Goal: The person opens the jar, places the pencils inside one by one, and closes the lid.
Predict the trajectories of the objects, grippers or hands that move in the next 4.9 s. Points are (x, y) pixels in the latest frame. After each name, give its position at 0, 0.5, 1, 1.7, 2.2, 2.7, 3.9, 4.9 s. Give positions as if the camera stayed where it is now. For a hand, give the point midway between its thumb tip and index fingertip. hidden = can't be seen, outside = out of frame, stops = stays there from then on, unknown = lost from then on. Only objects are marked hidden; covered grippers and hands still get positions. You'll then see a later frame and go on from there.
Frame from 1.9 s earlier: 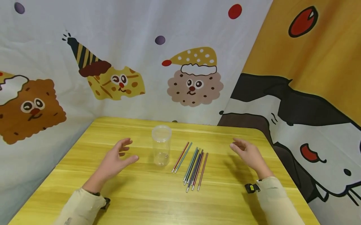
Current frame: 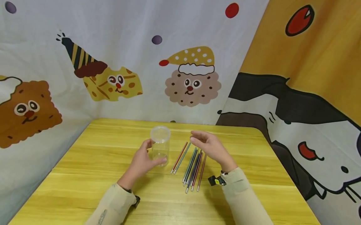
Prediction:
right hand: (191, 136) (172, 132) (162, 132) (162, 132) (162, 131) (161, 130) (162, 131) (166, 126)

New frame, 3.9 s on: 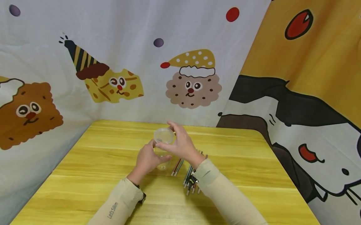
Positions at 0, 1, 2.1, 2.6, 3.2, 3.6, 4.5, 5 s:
clear round jar lid: (164, 136) (166, 129) (237, 146) (237, 150) stops
right hand: (163, 133) (167, 128) (239, 143) (238, 148) (238, 148) (238, 148) (234, 140) (209, 154)

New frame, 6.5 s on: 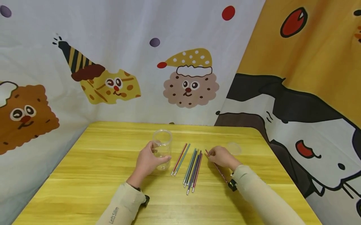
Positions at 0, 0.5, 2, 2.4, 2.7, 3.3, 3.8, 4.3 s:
red pencil: (218, 167) (216, 150) (188, 120) (184, 121) (177, 125) (168, 140) (169, 143) (169, 145)
right hand: (210, 157) (216, 133) (202, 105) (195, 106) (183, 111) (170, 126) (169, 128) (168, 131)

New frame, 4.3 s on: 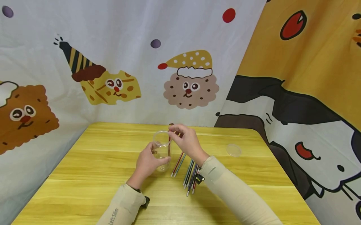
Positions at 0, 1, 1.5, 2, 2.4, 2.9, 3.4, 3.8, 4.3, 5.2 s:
right hand: (169, 132) (169, 134) (169, 134) (169, 134) (168, 132) (173, 132) (193, 146) (201, 151) (203, 155) (203, 156)

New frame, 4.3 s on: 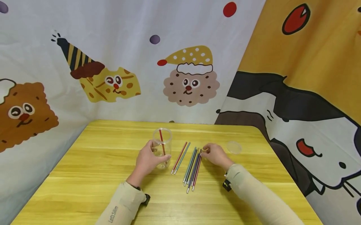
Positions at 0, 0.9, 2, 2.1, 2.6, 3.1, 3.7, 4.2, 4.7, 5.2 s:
red pencil: (197, 171) (198, 171) (213, 163) (211, 162) (201, 115) (184, 113) (190, 116) (198, 113) (177, 114) (168, 138)
right hand: (203, 152) (203, 153) (204, 149) (201, 145) (208, 96) (189, 100) (194, 105) (201, 102) (190, 97) (168, 120)

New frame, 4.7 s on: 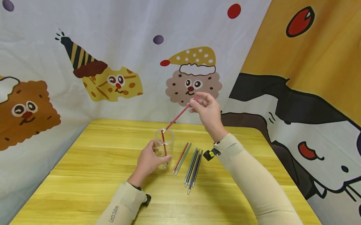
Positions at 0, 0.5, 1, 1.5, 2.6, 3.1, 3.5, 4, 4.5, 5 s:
red pencil: (180, 114) (170, 138) (164, 147) stops
dark navy pencil: (197, 169) (197, 169) (197, 169) (197, 169) (197, 169) (197, 169) (198, 169) (201, 170) (200, 170) (206, 171)
right hand: (193, 97) (170, 120) (161, 134) (161, 133) (201, 139) (201, 150) (199, 151) (199, 151) (200, 152) (203, 152)

